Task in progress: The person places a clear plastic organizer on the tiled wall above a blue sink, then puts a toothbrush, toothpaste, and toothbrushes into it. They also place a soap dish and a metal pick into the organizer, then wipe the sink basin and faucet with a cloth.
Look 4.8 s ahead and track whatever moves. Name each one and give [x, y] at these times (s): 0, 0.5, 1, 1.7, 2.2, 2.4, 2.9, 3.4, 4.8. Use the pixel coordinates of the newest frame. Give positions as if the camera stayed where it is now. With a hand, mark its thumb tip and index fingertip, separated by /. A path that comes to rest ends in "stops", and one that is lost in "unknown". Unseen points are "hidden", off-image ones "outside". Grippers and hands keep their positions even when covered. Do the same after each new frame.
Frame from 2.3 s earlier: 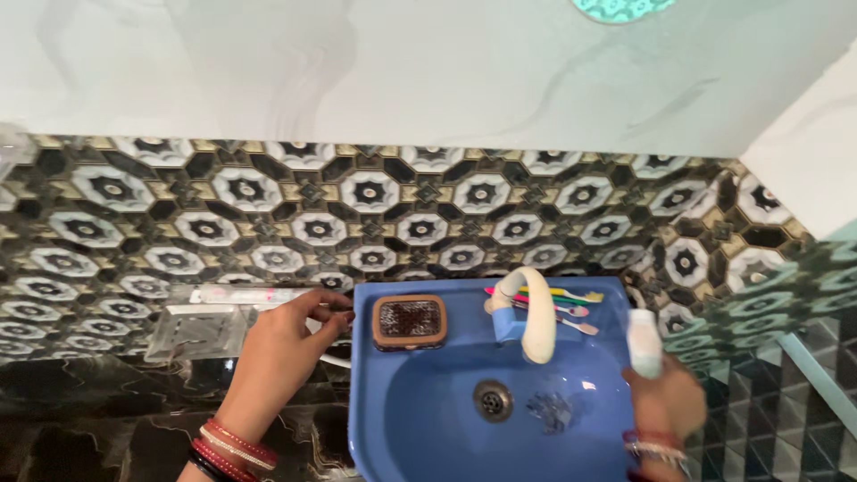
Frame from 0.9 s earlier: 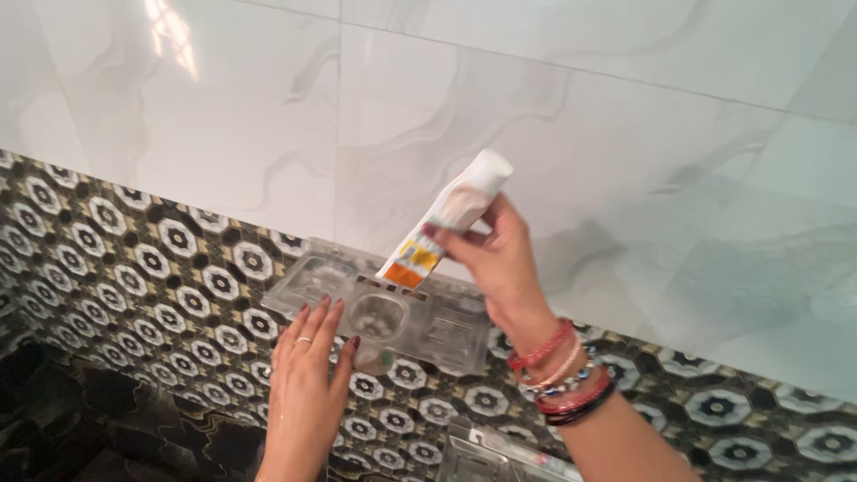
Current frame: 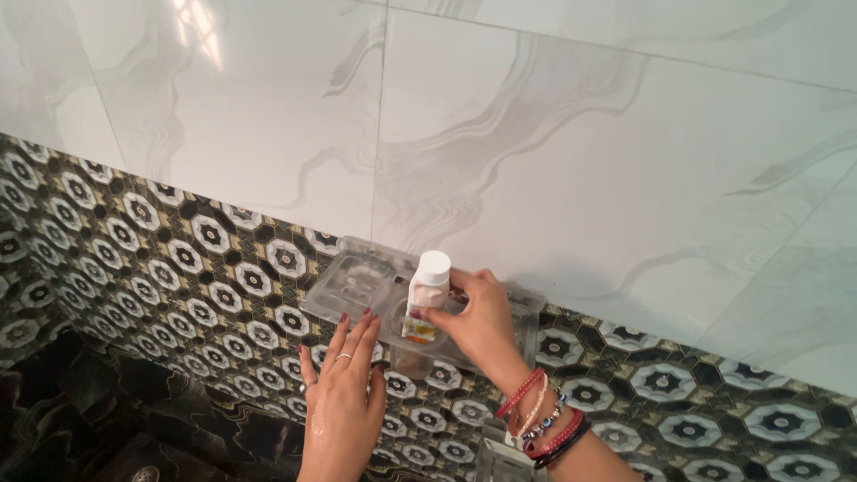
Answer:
white tube with orange label: [427, 297] [411, 315] [417, 322] stops
pale pink and maroon toothbrush: outside outside outside outside outside outside outside [725, 459] [416, 282]
left hand: [372, 373]/[374, 319] [387, 362]/[377, 310] [420, 343]/[357, 304] [689, 479]/[644, 410] outside outside outside outside/[624, 449] [347, 364]/[339, 336]
right hand: [421, 317]/[431, 282] [400, 337]/[413, 304] [523, 382]/[523, 340] outside outside outside outside outside/[716, 453] [417, 302]/[420, 291]

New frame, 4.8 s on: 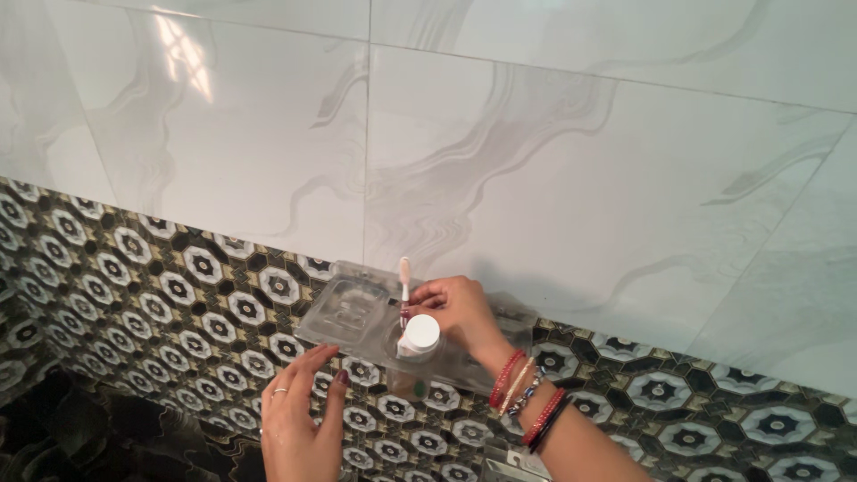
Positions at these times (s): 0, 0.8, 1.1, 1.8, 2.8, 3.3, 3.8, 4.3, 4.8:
pale pink and maroon toothbrush: [404, 295] [370, 291] stops
bright pink toothbrush: outside outside outside outside [479, 269] [405, 264] [393, 299] [364, 318] [364, 318]
left hand: [340, 377]/[331, 350] [547, 416]/[545, 413] [677, 461]/[679, 465] outside [383, 361]/[317, 322] [363, 362]/[336, 324] [363, 355]/[344, 323] [362, 371]/[355, 357] [574, 437]/[564, 418]
right hand: [407, 314]/[409, 303] [700, 432]/[683, 407] outside outside [477, 280]/[477, 242] [401, 281]/[409, 271] [390, 319]/[400, 310] [453, 344]/[454, 327] outside

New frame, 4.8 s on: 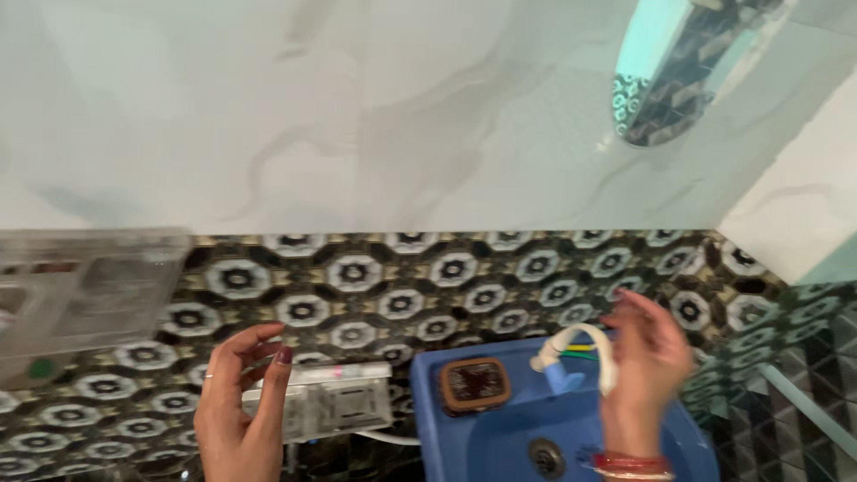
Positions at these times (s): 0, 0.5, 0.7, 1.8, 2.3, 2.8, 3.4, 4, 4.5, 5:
yellow toothbrush: [580, 348] [580, 348] [571, 337] [631, 275] [202, 343] outside outside [16, 295] outside outside
green toothbrush: [580, 356] [580, 356] [572, 342] [637, 285] [225, 344] [38, 220] outside [34, 284] outside outside
left hand: [281, 353]/[277, 339] [410, 354]/[404, 343] [408, 362]/[402, 350] [392, 364]/[413, 366] [200, 339]/[233, 326] outside outside/[6, 291] [14, 322]/[17, 318] outside [12, 288]/[52, 238]
right hand: [616, 315]/[618, 302] [577, 360]/[573, 338] [573, 354]/[568, 332] [566, 302]/[554, 280] [285, 390]/[242, 389] [150, 252]/[64, 209] [65, 251]/[67, 154] [64, 310]/[62, 283] [61, 332]/[53, 291] [206, 330]/[205, 304]

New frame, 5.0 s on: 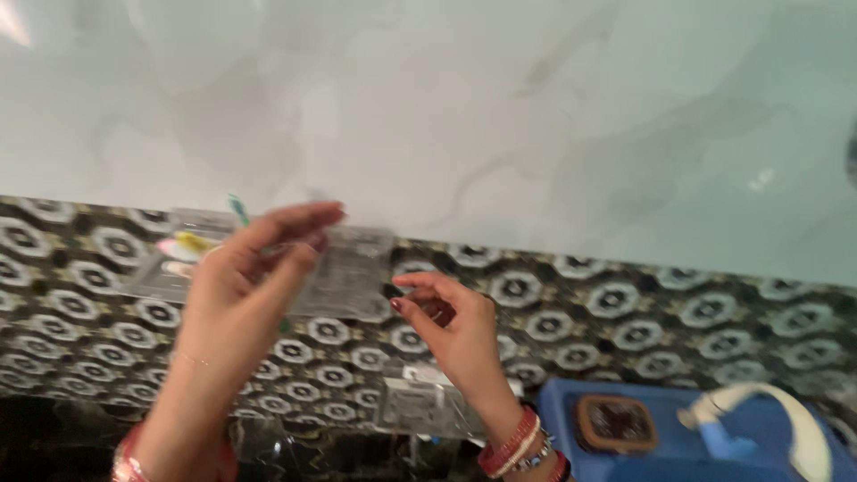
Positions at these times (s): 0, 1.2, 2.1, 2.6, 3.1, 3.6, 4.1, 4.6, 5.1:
brown lidded soap box: [616, 424] [613, 399] [614, 401] [546, 391] [604, 441] [628, 435] [652, 428] [649, 428] [671, 427]
left hand: [310, 247]/[331, 214] [616, 443]/[586, 366] [611, 438]/[594, 375] [554, 424]/[521, 365] [620, 461]/[577, 412] [574, 373]/[576, 388] [589, 375]/[615, 382] [574, 378]/[619, 386] [649, 420]/[628, 393]
right hand: [398, 305]/[398, 283] outside outside outside outside/[598, 452] outside/[649, 458] outside/[687, 455] outside/[687, 451] [689, 466]/[671, 432]

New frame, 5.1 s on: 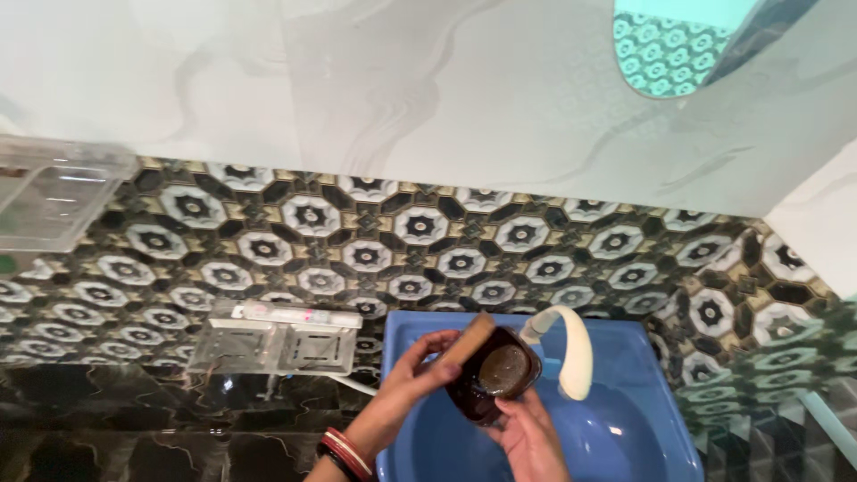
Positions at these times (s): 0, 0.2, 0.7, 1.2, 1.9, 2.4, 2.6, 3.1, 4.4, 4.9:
brown lidded soap box: [487, 370] [456, 370] [385, 381] [304, 402] [409, 344] [448, 363] [448, 363] [481, 356] stops
thin metal tongue cleaner: hidden hidden hidden hidden hidden [231, 379] [228, 387] [334, 407] [79, 137] [111, 140]
left hand: [449, 367]/[452, 338] [459, 399]/[435, 335] [382, 425]/[365, 350] [298, 443]/[288, 351] [243, 384]/[236, 389] [218, 388]/[223, 385] [210, 398]/[214, 390] [311, 445]/[312, 440] outside outside
right hand: [508, 403]/[504, 370] [496, 389]/[471, 372] [425, 393]/[409, 374] [326, 451]/[321, 350] [409, 388]/[421, 313] [459, 399]/[452, 330] [460, 396]/[452, 320] [396, 400]/[363, 360] [15, 121]/[23, 136] [2, 120]/[18, 136]

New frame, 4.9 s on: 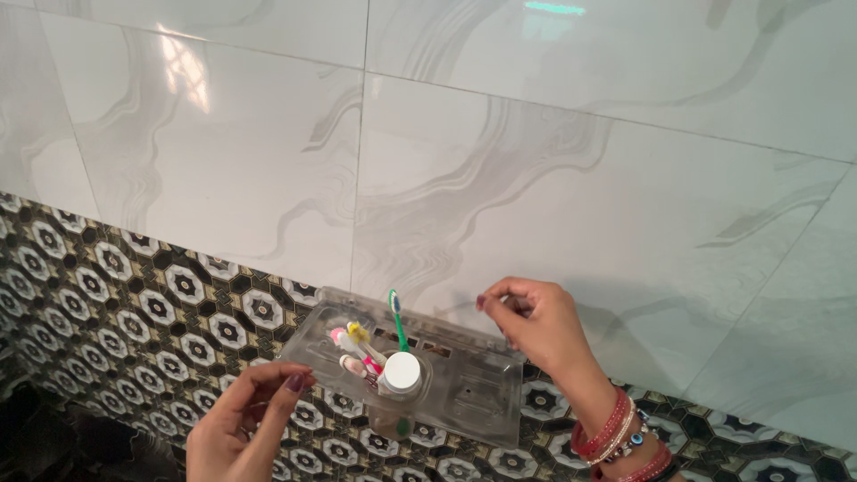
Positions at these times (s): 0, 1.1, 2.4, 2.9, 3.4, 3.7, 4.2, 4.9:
thin metal tongue cleaner: [493, 305] [450, 326] hidden [403, 374] stops
left hand: [290, 382]/[298, 375] [310, 420]/[323, 410] [426, 417]/[426, 371] [478, 457]/[481, 426] outside outside outside outside/[464, 471]
right hand: [484, 299]/[480, 307] [444, 333]/[442, 336] [550, 451]/[538, 426] outside outside outside outside/[513, 478] outside

